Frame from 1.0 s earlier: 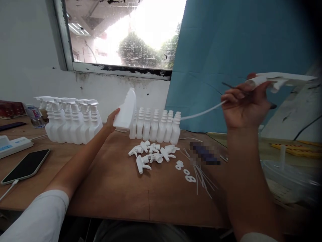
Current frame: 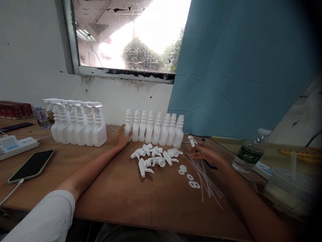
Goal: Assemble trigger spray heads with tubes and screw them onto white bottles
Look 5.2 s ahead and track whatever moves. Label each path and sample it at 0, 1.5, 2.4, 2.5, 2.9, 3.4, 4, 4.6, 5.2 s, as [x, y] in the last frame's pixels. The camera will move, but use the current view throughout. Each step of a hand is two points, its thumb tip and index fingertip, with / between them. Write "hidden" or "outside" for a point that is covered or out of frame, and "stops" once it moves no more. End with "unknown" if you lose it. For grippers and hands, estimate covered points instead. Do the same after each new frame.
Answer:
white plastic bottle: [99, 130] [99, 130] [99, 130] [99, 130] [99, 130] [99, 130] [99, 130] [100, 130] [121, 142]
white trigger spray head: [192, 141] [157, 159] [157, 160] [157, 160] [155, 160] [157, 155] [139, 154] [137, 151] [137, 151]
white trigger spray head: [95, 106] [95, 106] [95, 106] [95, 106] [95, 106] [95, 106] [95, 106] [97, 106] [134, 109]
thin metal pick tool: hidden [188, 156] [185, 164] [186, 160] [183, 158] [188, 160] [192, 147] [192, 146] [172, 140]
left hand: [131, 132]/[126, 125] [158, 146]/[159, 153] [160, 150]/[158, 153] [160, 150]/[159, 154] [160, 149]/[158, 155] [159, 144]/[159, 147] [153, 149]/[152, 146] [106, 104]/[98, 101] [132, 107]/[131, 102]
right hand: [191, 141]/[192, 143] [171, 147]/[174, 154] [167, 154]/[174, 163] [168, 152]/[174, 162] [166, 151]/[169, 159] [170, 153]/[162, 154] [180, 142]/[181, 160] [179, 143]/[179, 158] [161, 138]/[159, 136]

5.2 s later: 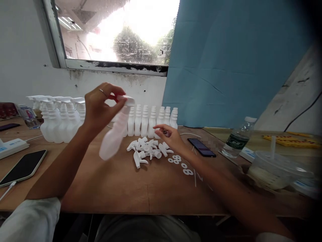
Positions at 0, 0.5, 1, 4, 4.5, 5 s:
white plastic bottle: [114, 136] [147, 188] [151, 186] [114, 120] stops
white trigger spray head: [126, 101] [154, 128] [158, 122] [187, 125] [167, 131] [156, 166]
thin metal pick tool: [166, 132] [167, 130] [173, 128] [193, 129] [187, 131] [177, 134]
left hand: [124, 100]/[123, 96] [159, 129]/[153, 130] [163, 132]/[159, 116] [121, 115]/[120, 113] [146, 135]/[144, 134] [161, 156]/[159, 160]
right hand: [155, 131]/[154, 129] [153, 134]/[161, 129] [160, 131]/[167, 138] [184, 128]/[186, 129] [169, 134]/[171, 135] [169, 137]/[165, 134]

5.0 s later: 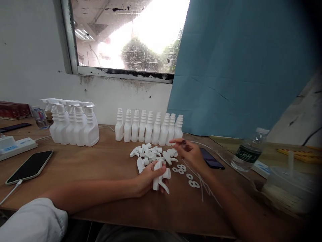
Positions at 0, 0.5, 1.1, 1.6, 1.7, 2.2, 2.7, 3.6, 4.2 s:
white trigger spray head: [161, 175] [159, 174] [157, 172] [158, 176] [158, 176] [154, 177] [153, 176] [131, 149] [123, 159]
thin metal pick tool: [183, 143] [193, 166] [187, 174] [188, 177] [188, 175] [183, 175] [191, 189] [195, 167] [195, 166]
right hand: [175, 146]/[171, 142] [183, 158]/[180, 168] [175, 167]/[175, 174] [174, 167]/[175, 179] [176, 166]/[176, 178] [170, 169]/[166, 176] [173, 183]/[163, 184] [181, 156]/[181, 168] [181, 156]/[181, 167]

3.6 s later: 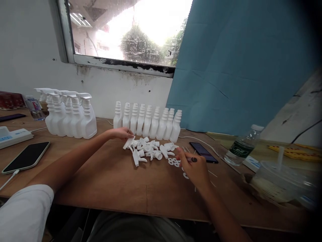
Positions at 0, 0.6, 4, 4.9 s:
white plastic bottle: [89, 122] [90, 121] [109, 118] [111, 119]
white trigger spray head: [129, 143] [121, 151] stops
white trigger spray head: [85, 96] [86, 96] hidden [168, 149]
left hand: [135, 138]/[133, 137] [91, 93]/[87, 93] [110, 121]/[105, 117] [145, 141]/[146, 137]

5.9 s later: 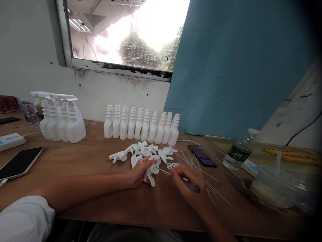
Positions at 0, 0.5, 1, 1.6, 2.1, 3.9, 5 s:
white trigger spray head: [151, 172] [154, 174] [152, 178] [149, 175] [153, 177] hidden [126, 163]
thin metal pick tool: [185, 182] [184, 182] [186, 181] [180, 190] [187, 189] [176, 193] [202, 173]
left hand: [158, 159]/[155, 165] [159, 162]/[156, 165] [162, 168]/[156, 170] [157, 161]/[154, 169] [160, 163]/[156, 168] unknown
right hand: [173, 170]/[175, 182] [170, 169]/[174, 180] [172, 167]/[177, 183] [169, 179]/[163, 180] [174, 176]/[170, 184] [159, 178]/[150, 178] [191, 159]/[186, 164]

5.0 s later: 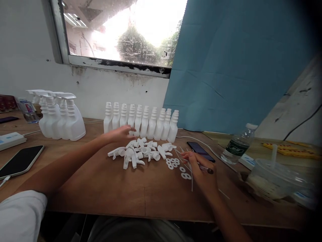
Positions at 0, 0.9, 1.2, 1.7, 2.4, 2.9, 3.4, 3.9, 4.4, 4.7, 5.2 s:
white plastic bottle: [75, 124] [90, 128] [166, 187] [167, 168] [148, 162] [124, 133] [90, 97] [99, 118] [100, 120] hidden hidden
white trigger spray head: [68, 96] [92, 87] [156, 115] [205, 123] [186, 130] [275, 120] [219, 124] [202, 132] [211, 127] [177, 135] [156, 156]
thin metal pick tool: [200, 167] [196, 168] [182, 148] [215, 156] [192, 145] [212, 127] [241, 139] [213, 142] [219, 141] [195, 142] [175, 155]
thin translucent dip tube: hidden hidden hidden hidden hidden [197, 139] [213, 175] [188, 163] [184, 164] [183, 161] [173, 175]
left hand: [136, 137]/[136, 133] [89, 82]/[87, 76] [147, 108]/[147, 108] [169, 180]/[172, 158] [142, 160]/[155, 156] [126, 117]/[129, 121] [89, 99]/[83, 96] [103, 119]/[93, 114] [103, 116]/[92, 109] [131, 111]/[130, 111] [157, 154]/[157, 153]
right hand: [190, 154]/[184, 159] [181, 153]/[176, 157] [163, 143]/[160, 141] [201, 132]/[193, 135] [179, 138]/[176, 133] [268, 128]/[250, 122] [219, 126]/[225, 135] [202, 134]/[203, 134] [207, 129]/[208, 129] [181, 137]/[182, 140] [163, 150]/[161, 153]

